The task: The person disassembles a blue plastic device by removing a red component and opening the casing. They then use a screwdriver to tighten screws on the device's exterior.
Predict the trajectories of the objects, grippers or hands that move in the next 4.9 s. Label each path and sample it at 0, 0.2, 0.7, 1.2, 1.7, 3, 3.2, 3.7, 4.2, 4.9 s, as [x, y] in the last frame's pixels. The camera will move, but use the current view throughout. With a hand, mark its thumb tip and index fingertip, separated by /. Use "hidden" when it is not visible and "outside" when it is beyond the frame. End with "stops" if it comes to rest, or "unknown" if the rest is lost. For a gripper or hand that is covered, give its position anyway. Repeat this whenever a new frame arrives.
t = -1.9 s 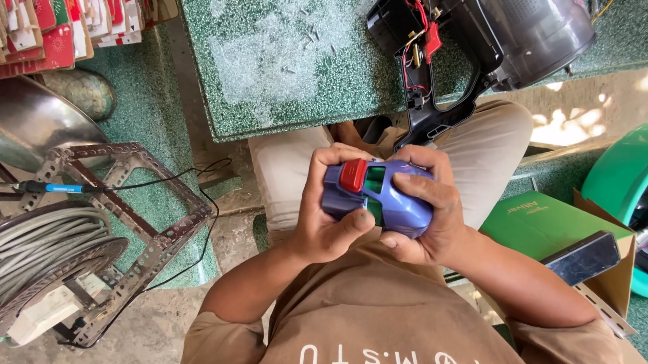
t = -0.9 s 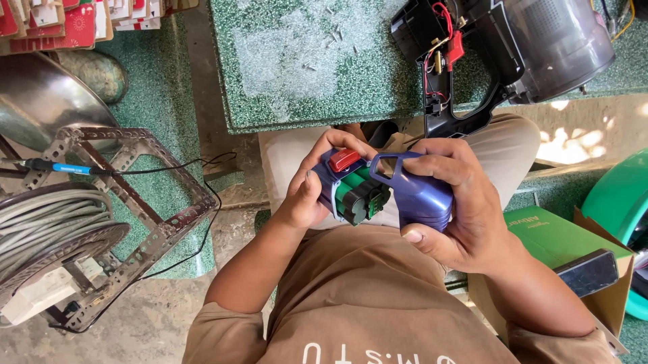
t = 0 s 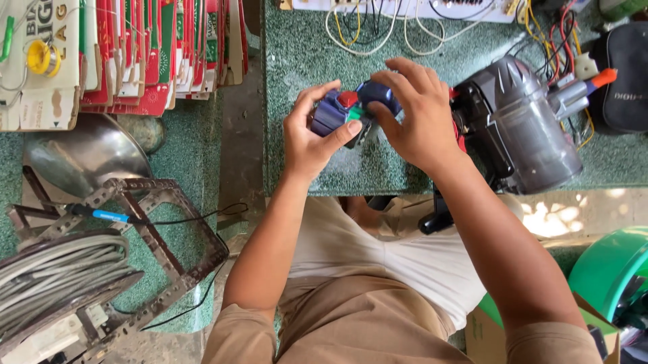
blue battery pack base with green cells: [338, 116] [335, 114] [331, 109] [330, 106] [322, 99] [332, 120] [328, 119] [315, 111] [309, 107] [325, 132]
blue plastic battery cover: [379, 98] [373, 96] [373, 96] [373, 96] [375, 95] [369, 128] [366, 129] [350, 120] [345, 115] [362, 154]
red plastic latch button: [347, 99] [348, 94] [341, 87] [390, 46] [377, 49] [377, 49] [377, 49] [377, 49] [366, 71] [348, 108]
left hand: [355, 124]/[337, 87] [353, 123]/[335, 91] [342, 111]/[334, 87] [323, 107]/[324, 87] [300, 100]/[311, 69] [348, 142]/[343, 95] [346, 141]/[345, 97] [339, 135]/[331, 94] [332, 122]/[324, 85] [336, 157]/[349, 113]
right hand: [372, 103]/[375, 79] [355, 107]/[345, 87] [345, 101]/[340, 89] [391, 59]/[395, 46] [357, 127]/[375, 66] [356, 156]/[368, 95] [353, 154]/[367, 100] [353, 168]/[358, 91] [375, 62]/[381, 50] [356, 117]/[347, 105]

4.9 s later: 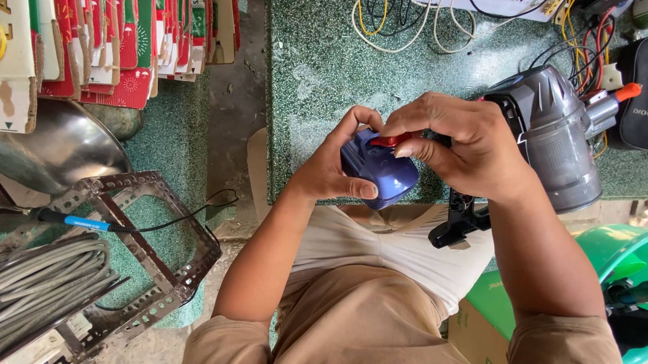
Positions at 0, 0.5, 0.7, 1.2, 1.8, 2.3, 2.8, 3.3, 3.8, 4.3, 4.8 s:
blue battery pack base with green cells: [355, 157] [356, 160] [359, 162] [358, 166] [364, 178] [373, 178] [369, 169] [370, 167] [366, 169] [365, 151] [368, 155]
blue plastic battery cover: [390, 177] [390, 184] [391, 187] [391, 192] [390, 200] [394, 198] [396, 190] [395, 190] [394, 192] [402, 165] [399, 177]
red plastic latch button: [391, 140] [382, 151] [382, 155] [382, 164] [388, 177] [397, 177] [405, 164] [400, 151] [388, 147] [381, 134] [384, 132]
left hand: [370, 191]/[381, 133] [366, 195]/[378, 137] [372, 196]/[382, 141] [372, 201]/[382, 144] [380, 213]/[389, 163] [388, 216]/[395, 162] [383, 219]/[391, 149] [381, 210]/[385, 140] [382, 215]/[380, 139] [383, 202]/[374, 129] [381, 178]/[384, 125]
right hand: [400, 150]/[387, 132] [390, 159]/[384, 146] [391, 159]/[383, 150] [403, 163]/[384, 160] [415, 179]/[390, 180] [406, 184]/[393, 167] [407, 179]/[401, 157] [393, 161]/[392, 143] [384, 161]/[390, 142] [382, 167]/[392, 127] [397, 154]/[395, 126]

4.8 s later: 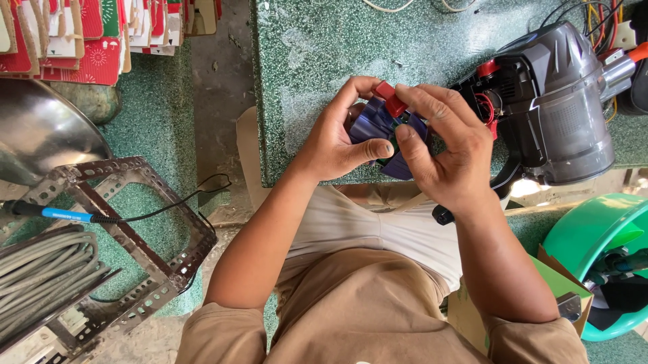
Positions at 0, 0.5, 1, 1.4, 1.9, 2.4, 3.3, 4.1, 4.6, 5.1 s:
blue plastic battery cover: [406, 150] [411, 147] [422, 160] [426, 149] [414, 145] [422, 143] [427, 157] [427, 153] [423, 157] [419, 154]
red plastic latch button: [390, 99] [384, 91] [378, 103] [384, 104] [394, 110] [406, 104] [399, 122] [399, 120] [397, 126] [386, 128]
left hand: [387, 151]/[388, 93] [379, 135]/[384, 95] [368, 107]/[375, 105] [382, 127]/[384, 111] [389, 128]/[407, 116] [397, 135]/[407, 104] [394, 135]/[398, 112] [384, 117]/[392, 115] [384, 116]/[394, 111] [367, 106]/[394, 108]
right hand: [404, 124]/[402, 92] [386, 147]/[400, 84] [417, 140]/[404, 96] [391, 154]/[400, 96] [378, 146]/[397, 79] [391, 150]/[399, 99] [416, 136]/[400, 104] [416, 143]/[413, 111] [409, 144]/[403, 119] [394, 147]/[390, 121]

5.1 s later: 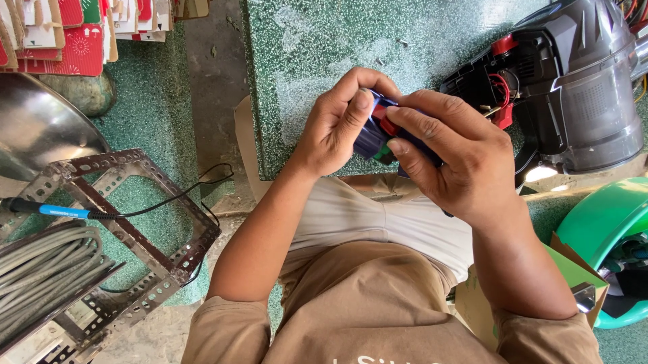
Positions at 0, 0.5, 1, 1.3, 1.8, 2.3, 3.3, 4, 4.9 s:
blue battery pack base with green cells: [373, 129] [358, 118] [348, 118] [346, 123] [351, 127] [354, 134] [409, 278] outside outside
blue plastic battery cover: [422, 148] [400, 140] [389, 132] [386, 134] [390, 138] [397, 142] [490, 352] outside outside
red plastic latch button: [386, 119] [376, 104] [369, 91] [367, 95] [370, 99] [374, 106] [432, 253] outside outside
left hand: [364, 96]/[395, 96] [379, 114]/[389, 99] [352, 88]/[380, 78] [354, 81]/[378, 89] [348, 83]/[379, 92] [351, 93]/[386, 95] [422, 274]/[430, 239] outside outside
right hand: [395, 141]/[391, 112] [364, 161]/[394, 97] [362, 173]/[401, 94] [354, 173]/[395, 98] [356, 178]/[398, 107] [363, 181]/[411, 114] outside/[506, 339] outside outside

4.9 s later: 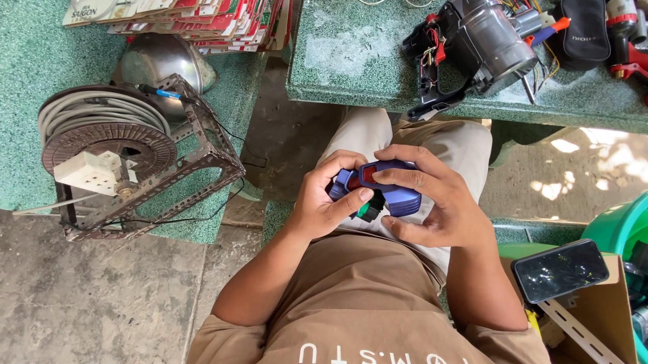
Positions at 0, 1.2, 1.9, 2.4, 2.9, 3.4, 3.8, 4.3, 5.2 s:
blue battery pack base with green cells: [354, 193] [358, 196] [361, 192] [361, 187] [361, 205] [364, 215] [354, 205] [341, 188] [328, 196]
blue plastic battery cover: [399, 188] [409, 192] [409, 194] [400, 190] [396, 193] [392, 191] [382, 185] [380, 210] [355, 250]
red plastic latch button: [364, 178] [379, 192] [382, 187] hidden hidden hidden hidden [366, 190] [341, 196]
left hand: [371, 190]/[369, 172] [383, 201]/[377, 179] [382, 196]/[380, 172] [366, 174]/[363, 158] [359, 188]/[365, 186] [380, 211]/[379, 188] [366, 196]/[368, 189] [360, 201]/[364, 193] [339, 209]/[343, 198]
right hand: [382, 217]/[377, 178] [399, 214]/[394, 199] [392, 222]/[392, 189] [382, 200]/[380, 168] [402, 187]/[389, 168] [386, 186]/[377, 167] [384, 176]/[372, 162] [380, 194]/[372, 184] [365, 234]/[363, 239]

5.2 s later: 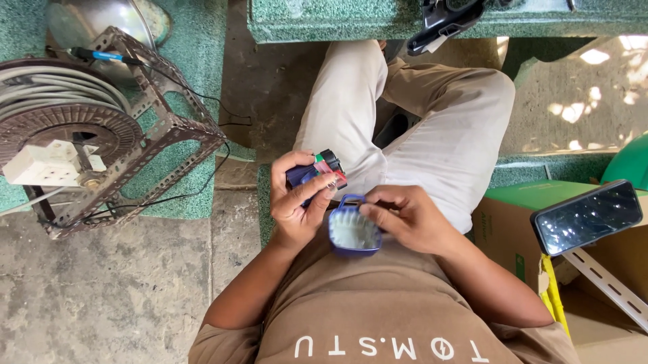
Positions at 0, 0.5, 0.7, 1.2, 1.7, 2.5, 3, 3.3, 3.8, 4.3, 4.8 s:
blue battery pack base with green cells: [314, 175] [339, 108] [351, 48] outside outside [350, 12] [343, 53] [334, 55] [342, 88] [366, 87] [374, 96]
blue plastic battery cover: [354, 229] [382, 162] [396, 122] [450, 78] [468, 61] [458, 2] outside outside [441, 70] [461, 68] [465, 89]
red plastic latch button: [330, 174] [379, 119] [399, 64] outside outside outside [356, 4] [346, 16] [364, 67] [389, 53] [397, 65]
left hand: [329, 189]/[333, 177] [374, 137]/[383, 129] [395, 85]/[405, 73] [455, 21]/outside outside [403, 51]/outside [405, 59]/outside [394, 59]/outside [396, 102]/[365, 26] [417, 114]/[380, 21] [420, 120]/[393, 32]
right hand: [364, 210]/[363, 214] [396, 121]/[389, 125] [425, 68]/[409, 76] [453, 30]/outside outside outside [400, 19]/[381, 15] [395, 52]/[368, 37] [437, 142]/outside [489, 86]/[448, 1] [469, 118]/[442, 33]

